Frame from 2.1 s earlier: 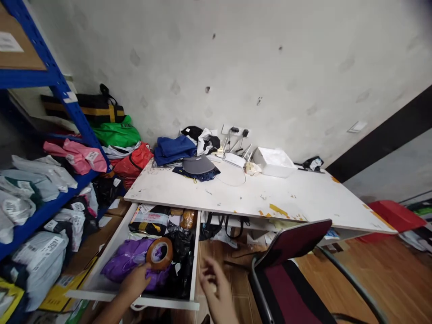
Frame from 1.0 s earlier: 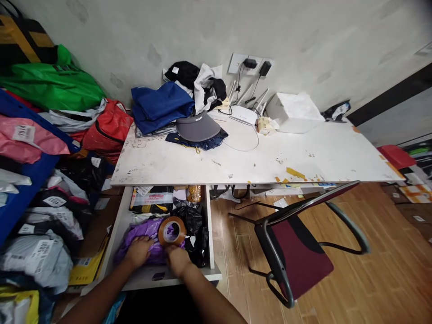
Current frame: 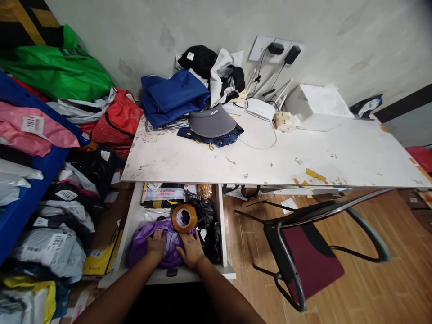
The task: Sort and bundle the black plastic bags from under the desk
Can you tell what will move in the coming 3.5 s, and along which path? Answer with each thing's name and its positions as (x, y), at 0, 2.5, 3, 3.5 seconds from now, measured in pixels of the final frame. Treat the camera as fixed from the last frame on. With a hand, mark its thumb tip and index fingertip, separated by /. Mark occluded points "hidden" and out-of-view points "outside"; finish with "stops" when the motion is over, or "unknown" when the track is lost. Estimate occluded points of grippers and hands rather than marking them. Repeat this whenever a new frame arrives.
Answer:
purple plastic bag: (157, 244) (163, 238) (163, 243) (144, 279)
loose black plastic bag: hidden hidden (201, 264) (206, 254)
left hand: (163, 250)/(166, 237) (149, 241)/(150, 241) (152, 247)/(156, 240) (214, 255)/(203, 239)

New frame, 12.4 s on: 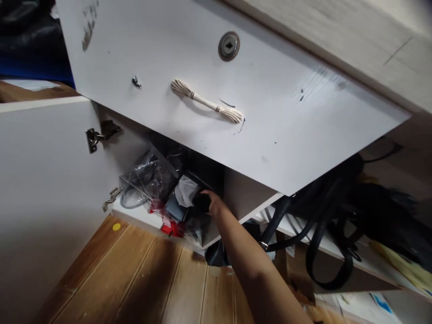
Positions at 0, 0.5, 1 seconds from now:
roll of black plastic bags: hidden (220, 248) (208, 320)
green ribbon: hidden (220, 230) (209, 303)

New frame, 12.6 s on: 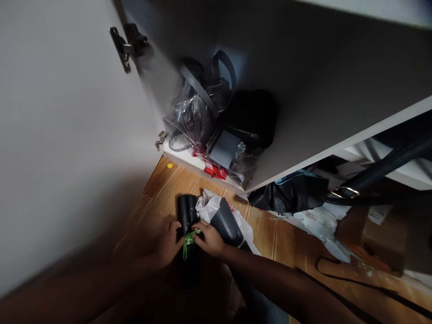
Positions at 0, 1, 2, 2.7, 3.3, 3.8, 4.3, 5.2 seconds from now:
roll of black plastic bags: (188, 238) (187, 239) (187, 237) (189, 237) (189, 237) (191, 231) (192, 224) (190, 227)
green ribbon: (188, 240) (185, 240) (186, 236) (185, 240) (191, 234) (190, 234) (196, 219) (199, 221)
right hand: (193, 236)/(190, 231) (185, 255)/(186, 228) (186, 225)/(188, 230) (191, 226)/(195, 232) (195, 221)/(199, 227) (194, 218)/(195, 224) (210, 191)/(212, 198) (198, 228)/(209, 232)

